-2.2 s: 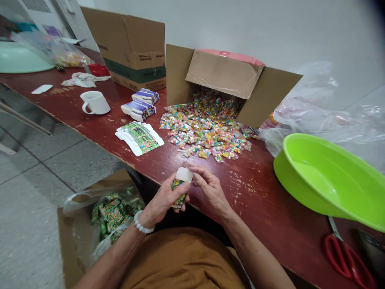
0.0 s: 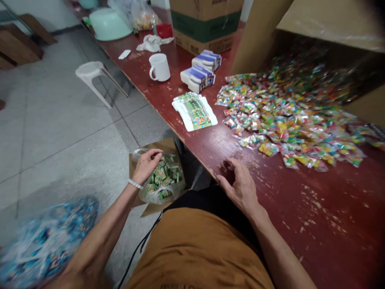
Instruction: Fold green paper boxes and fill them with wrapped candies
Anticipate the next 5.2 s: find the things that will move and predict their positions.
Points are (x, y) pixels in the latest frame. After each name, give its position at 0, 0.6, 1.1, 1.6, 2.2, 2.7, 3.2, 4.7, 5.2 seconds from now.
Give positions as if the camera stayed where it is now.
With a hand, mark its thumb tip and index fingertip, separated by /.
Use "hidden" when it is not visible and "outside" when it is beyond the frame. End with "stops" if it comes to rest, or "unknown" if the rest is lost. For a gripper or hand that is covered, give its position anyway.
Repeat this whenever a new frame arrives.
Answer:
small green printed paper box: hidden (196, 113) (212, 144) (229, 198) (232, 194) (229, 199) (236, 184) (232, 192) (231, 190)
left hand: (162, 155)/(163, 155) (200, 121)/(195, 119) (215, 144)/(202, 140) (236, 217)/(236, 216) (246, 209)/(242, 211) (248, 228)/(237, 221) (260, 200)/(248, 193) (243, 169)/(246, 169) (241, 171)/(243, 167)
right hand: (220, 177)/(225, 161) (224, 173)/(222, 164) (238, 162)/(244, 150) (233, 191)/(236, 160) (237, 188)/(237, 183) (239, 209)/(237, 193) (251, 179)/(246, 184) (247, 180)/(247, 182) (247, 178)/(247, 181)

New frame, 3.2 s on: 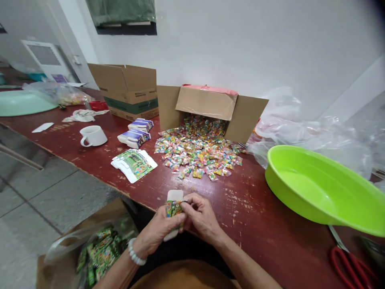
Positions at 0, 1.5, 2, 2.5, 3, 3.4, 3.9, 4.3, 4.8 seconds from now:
small green printed paper box: (174, 212) (175, 221) (174, 220) (175, 231) (155, 258) (152, 234) (170, 228) (171, 228) (169, 232)
clear-wrapped yellow candy packet: hidden hidden hidden hidden (197, 176) (173, 209) (176, 213) hidden hidden
left hand: (188, 215)/(186, 215) (176, 197)/(184, 197) (175, 200)/(182, 196) (176, 203)/(180, 199) (155, 248)/(151, 246) (159, 234)/(163, 225) (175, 232)/(179, 215) (182, 225)/(180, 213) (172, 209)/(178, 212)
right hand: (181, 202)/(182, 208) (180, 205)/(182, 206) (181, 203)/(183, 205) (179, 213)/(178, 215) (198, 179)/(200, 178) (179, 205)/(177, 197) (181, 202)/(177, 205) (176, 213)/(174, 218) (175, 215)/(177, 216)

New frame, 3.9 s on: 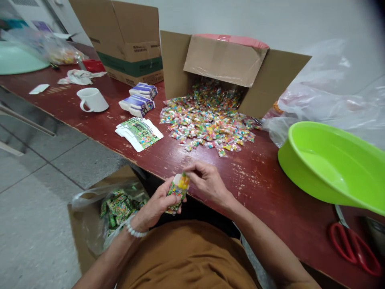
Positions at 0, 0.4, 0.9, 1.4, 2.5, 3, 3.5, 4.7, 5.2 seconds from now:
small green printed paper box: hidden hidden hidden hidden hidden (144, 132) (144, 137) (164, 156) (184, 194)
small green printed paper box: hidden hidden hidden hidden hidden hidden hidden (190, 168) (200, 162)
left hand: (182, 199)/(185, 184) (189, 193)/(187, 183) (179, 178)/(184, 181) (174, 172)/(190, 173) (132, 156)/(132, 152) (152, 140)/(143, 135) (148, 144)/(146, 140) (165, 155)/(157, 160) (191, 197)/(198, 201)
right hand: (188, 172)/(184, 175) (184, 182)/(181, 186) (183, 184)/(184, 185) (181, 182)/(187, 187) (187, 184)/(188, 170) (189, 182)/(187, 172) (190, 180)/(187, 171) (192, 164)/(199, 152) (188, 171)/(184, 163)

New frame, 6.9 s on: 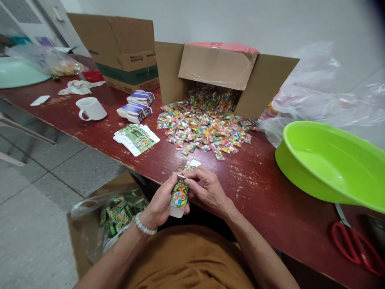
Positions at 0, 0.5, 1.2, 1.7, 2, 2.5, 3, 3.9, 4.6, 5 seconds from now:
small green printed paper box: (179, 197) (181, 190) (183, 203) (156, 217) (172, 199) (179, 191) (177, 198) (173, 203) hidden hidden
small green printed paper box: (191, 167) (191, 167) (191, 167) (191, 167) (191, 167) (191, 167) (191, 167) (191, 167) (187, 176) (187, 178)
clear-wrapped orange candy packet: hidden hidden hidden (199, 169) (181, 184) hidden hidden hidden hidden hidden
left hand: (179, 172)/(191, 175) (176, 169)/(193, 171) (183, 194)/(184, 186) (161, 222)/(165, 215) (177, 202)/(180, 191) (185, 196)/(187, 184) (179, 180)/(188, 186) (175, 178)/(186, 174) (127, 192)/(125, 187) (189, 184)/(181, 172)
right hand: (188, 180)/(184, 181) (185, 172)/(185, 174) (208, 157)/(209, 154) (202, 164)/(200, 167) (181, 181)/(178, 184) (183, 181)/(185, 171) (185, 184)/(183, 177) (176, 191)/(177, 191) (193, 172)/(197, 162) (188, 179)/(197, 165)

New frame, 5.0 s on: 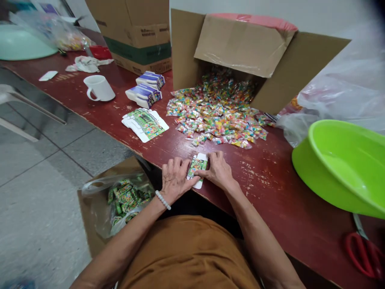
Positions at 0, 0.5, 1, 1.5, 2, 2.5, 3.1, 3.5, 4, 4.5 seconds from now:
small green printed paper box: (197, 169) (194, 175) (188, 194) (190, 197) (189, 198) (184, 185) (192, 183) (193, 194) (188, 196) (185, 202)
left hand: (198, 176)/(189, 163) (197, 183)/(188, 164) (190, 207)/(198, 200) (205, 209)/(203, 211) (203, 207)/(199, 206) (201, 190)/(194, 189) (194, 185)/(182, 163) (191, 180)/(193, 174) (188, 176)/(185, 167) (183, 162)/(197, 168)
right hand: (197, 170)/(207, 157) (198, 166)/(203, 156) (192, 180)/(201, 155) (197, 187)/(196, 186) (198, 205)/(184, 172) (193, 185)/(194, 160) (195, 174)/(202, 164) (196, 173)/(198, 177) (195, 174)/(192, 176) (187, 187)/(184, 183)

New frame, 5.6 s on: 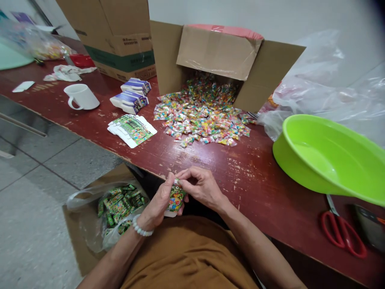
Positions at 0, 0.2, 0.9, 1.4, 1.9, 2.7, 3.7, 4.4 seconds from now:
small green printed paper box: (174, 198) (176, 197) (175, 199) (172, 204) (134, 225) (168, 192) (171, 196) (172, 198)
clear-wrapped red candy packet: hidden hidden hidden hidden (208, 148) (171, 180) hidden hidden
left hand: (175, 172)/(190, 175) (176, 172)/(192, 178) (175, 174)/(189, 179) (176, 184)/(181, 182) (133, 224)/(141, 212) (176, 196)/(179, 181) (171, 174)/(179, 180) (169, 174)/(183, 176)
right hand: (178, 181)/(179, 185) (179, 179)/(180, 182) (178, 182)/(179, 187) (199, 143)/(203, 137) (209, 144)/(205, 142) (178, 173)/(176, 176) (174, 175)/(173, 178) (177, 181)/(171, 183)

